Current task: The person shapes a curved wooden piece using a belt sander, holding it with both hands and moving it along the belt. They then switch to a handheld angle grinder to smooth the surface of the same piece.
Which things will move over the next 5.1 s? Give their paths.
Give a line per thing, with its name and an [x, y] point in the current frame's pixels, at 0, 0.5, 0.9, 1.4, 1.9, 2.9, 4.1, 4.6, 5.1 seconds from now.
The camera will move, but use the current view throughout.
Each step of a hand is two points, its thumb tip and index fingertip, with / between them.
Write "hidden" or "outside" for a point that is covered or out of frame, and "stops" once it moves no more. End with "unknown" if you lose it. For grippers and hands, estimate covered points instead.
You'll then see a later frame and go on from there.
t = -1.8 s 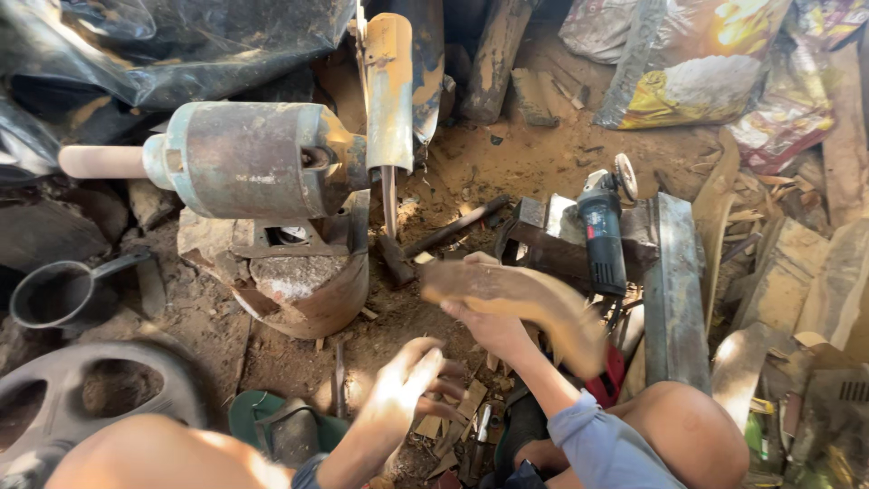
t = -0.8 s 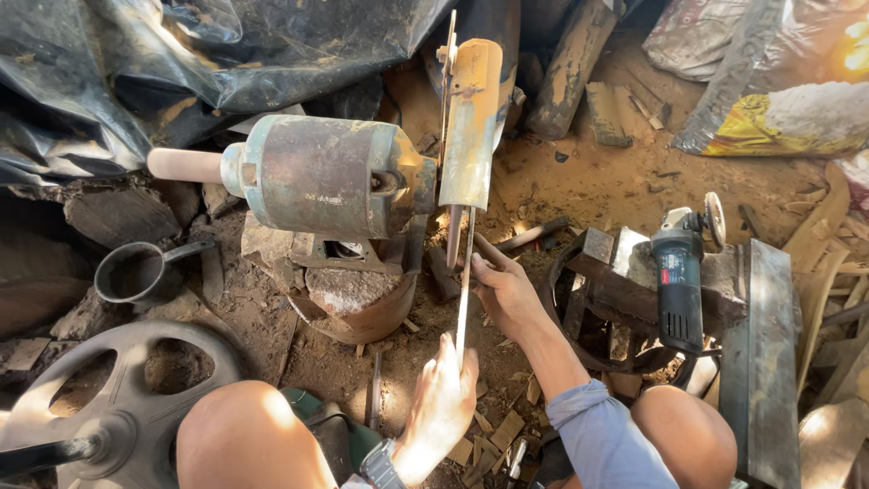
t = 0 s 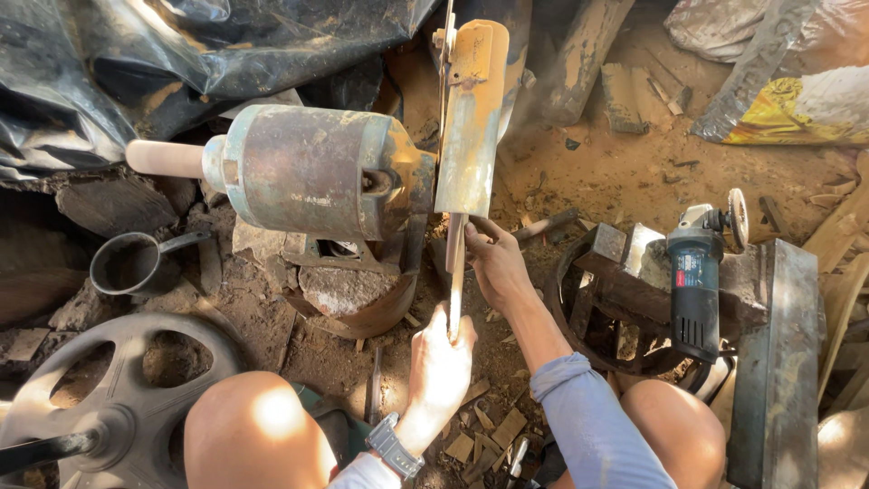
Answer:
curved flat wooden piece: [459, 258] [460, 239] [459, 238] [503, 248] [456, 242] [457, 240] [463, 240] [458, 239] [456, 237]
left hand: [467, 319]/[464, 318] [470, 296]/[467, 307] [463, 308]/[467, 319] [508, 359]/[490, 330] [474, 327]/[471, 325] [462, 301]/[467, 289] [466, 279]/[466, 267] [463, 301]/[460, 279] [455, 307]/[466, 311]
right hand: [468, 225]/[459, 214] [469, 217]/[464, 203] [468, 217]/[467, 209] [513, 209]/[502, 221] [465, 199]/[464, 203] [471, 211]/[466, 219] [483, 219]/[469, 228] [476, 198]/[461, 215] [466, 195]/[464, 205]

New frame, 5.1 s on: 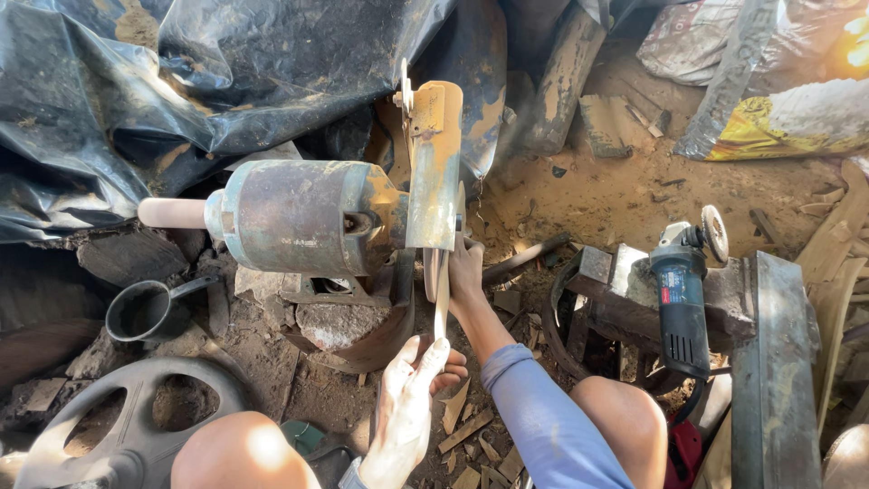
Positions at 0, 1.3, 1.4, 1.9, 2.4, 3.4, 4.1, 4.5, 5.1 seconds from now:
curved flat wooden piece: [443, 272] [446, 267] [445, 265] [442, 299] [442, 319] [492, 317] [447, 325] [442, 346] [442, 355]
left hand: [438, 341]/[451, 344] [455, 318]/[456, 320] [454, 320]/[457, 320] [453, 364]/[453, 345] [448, 416]/[445, 404] [476, 444]/[442, 381] [455, 347]/[457, 321] [450, 389]/[455, 375] [446, 442]/[453, 427]
right hand: [452, 231]/[454, 239] [453, 231]/[451, 209] [451, 234]/[448, 214] [449, 264]/[450, 241] [444, 311]/[452, 283] [516, 306]/[493, 280] [453, 255]/[457, 231] [447, 286]/[454, 255] [443, 331]/[449, 293]

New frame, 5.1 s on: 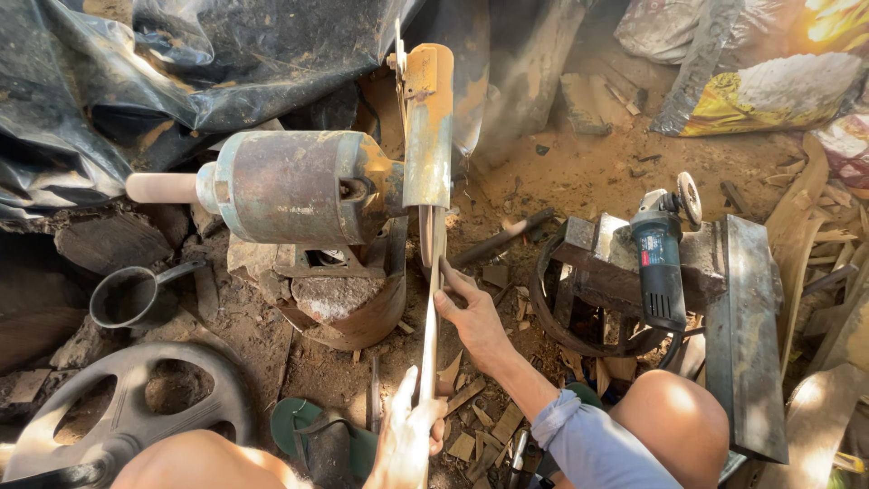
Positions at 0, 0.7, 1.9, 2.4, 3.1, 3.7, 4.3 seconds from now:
curved flat wooden piece: [433, 319] [430, 331] [437, 336] [434, 327] [436, 300] [436, 287] [436, 313]
left hand: [440, 400]/[446, 388] [434, 465]/[432, 466] [414, 434]/[446, 454] [439, 456]/[436, 404] [443, 361]/[450, 352] [445, 322]/[451, 312] [439, 412]/[448, 407]
right hand: [433, 296]/[438, 261] [429, 343]/[435, 297] [439, 302]/[448, 261] [435, 284]/[441, 246] [440, 230]/[441, 203] [440, 202]/[441, 174] [439, 266]/[445, 236]

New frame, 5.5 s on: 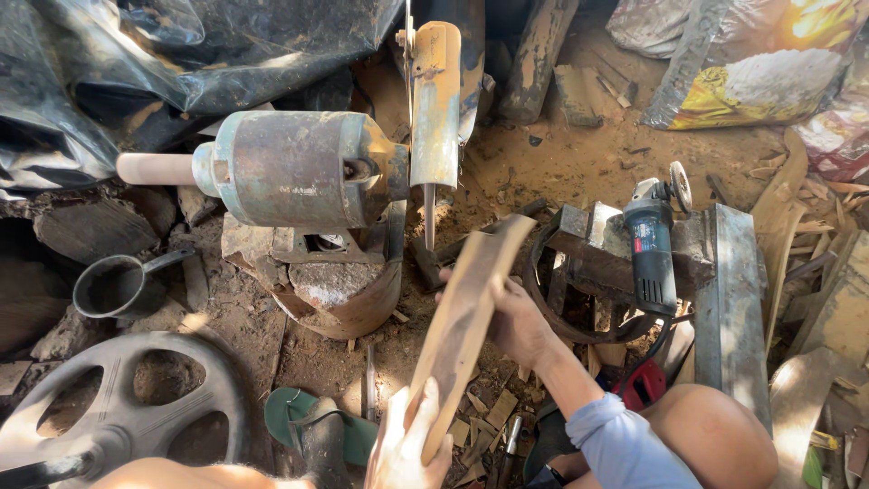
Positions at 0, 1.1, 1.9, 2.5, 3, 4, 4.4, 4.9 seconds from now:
curved flat wooden piece: [463, 326] [468, 258] [430, 237] [432, 241] [430, 245] [436, 245] [441, 247] [494, 217]
left hand: [448, 441]/[433, 379] [480, 323]/[475, 303] [417, 270]/[421, 262] [416, 276]/[431, 256] [415, 282]/[420, 272] [417, 280]/[432, 263] [424, 284]/[430, 272] [471, 312]/[478, 302]
right hand: [491, 278]/[471, 260] [470, 220]/[455, 237] [433, 216]/[423, 226] [435, 221]/[428, 231] [430, 215]/[424, 226] [444, 212]/[433, 224] [450, 209]/[431, 217] [519, 206]/[488, 195]

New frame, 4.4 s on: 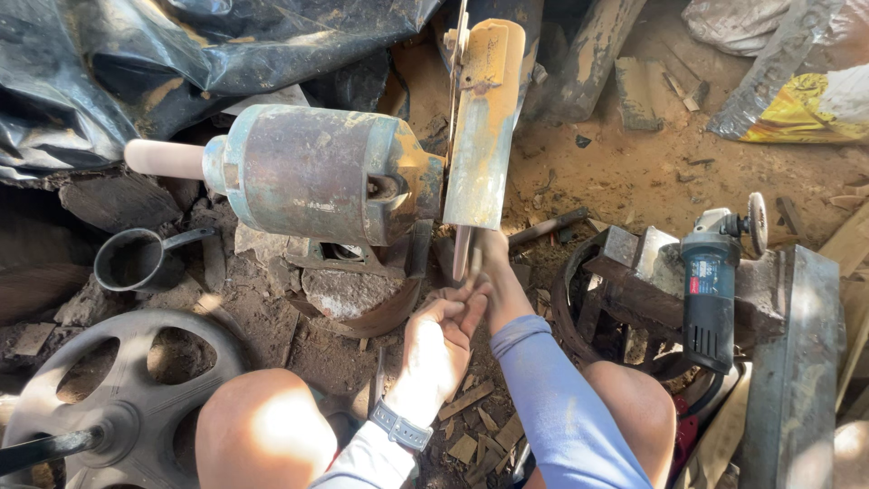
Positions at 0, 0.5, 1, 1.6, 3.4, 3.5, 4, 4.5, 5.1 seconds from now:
curved flat wooden piece: [475, 255] [544, 239] [533, 245] [536, 240] outside outside outside outside outside
left hand: [455, 306]/[463, 292] [506, 351]/[515, 337] [524, 364]/[525, 344] [500, 373]/[507, 356] [387, 289]/[369, 298] [423, 324]/[414, 329] outside [383, 393]/[381, 378] [297, 384]/[287, 372]
right hand: [487, 209]/[465, 215] [573, 225]/[537, 207] [561, 223]/[515, 211] [576, 222]/[522, 208] outside outside outside outside outside

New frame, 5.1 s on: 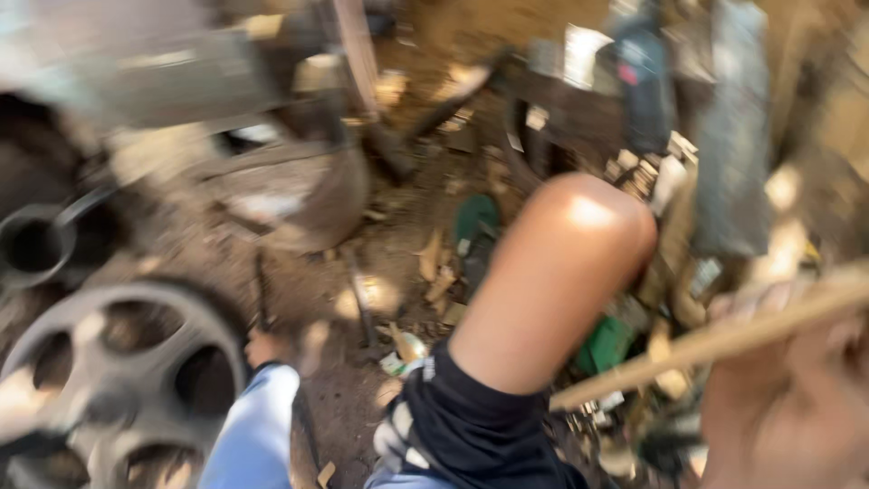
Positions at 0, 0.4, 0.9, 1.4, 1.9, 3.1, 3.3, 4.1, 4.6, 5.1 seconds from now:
curved flat wooden piece: [720, 340] [301, 285] [280, 308] [154, 322] [730, 116] [773, 151] [754, 153] [865, 130] stops
blue angle grinder: [641, 79] [641, 79] [641, 79] [641, 79] [641, 79] outside outside outside outside outside
standing fan with round gray base: [111, 397] [153, 342] [128, 388] outside hidden hidden hidden hidden hidden hidden
left hand: [313, 312]/[299, 305] [286, 299]/[261, 293] [297, 340]/[270, 314] [299, 403]/[286, 391] [684, 202]/[656, 156] [714, 157]/[693, 130] [694, 151]/[668, 138] outside outside [808, 288]/[770, 261]
right hand: [795, 298]/[810, 281] [367, 316]/[367, 307] [347, 320]/[348, 313] [372, 391]/[365, 371] [725, 113]/[695, 117] outside outside outside outside outside

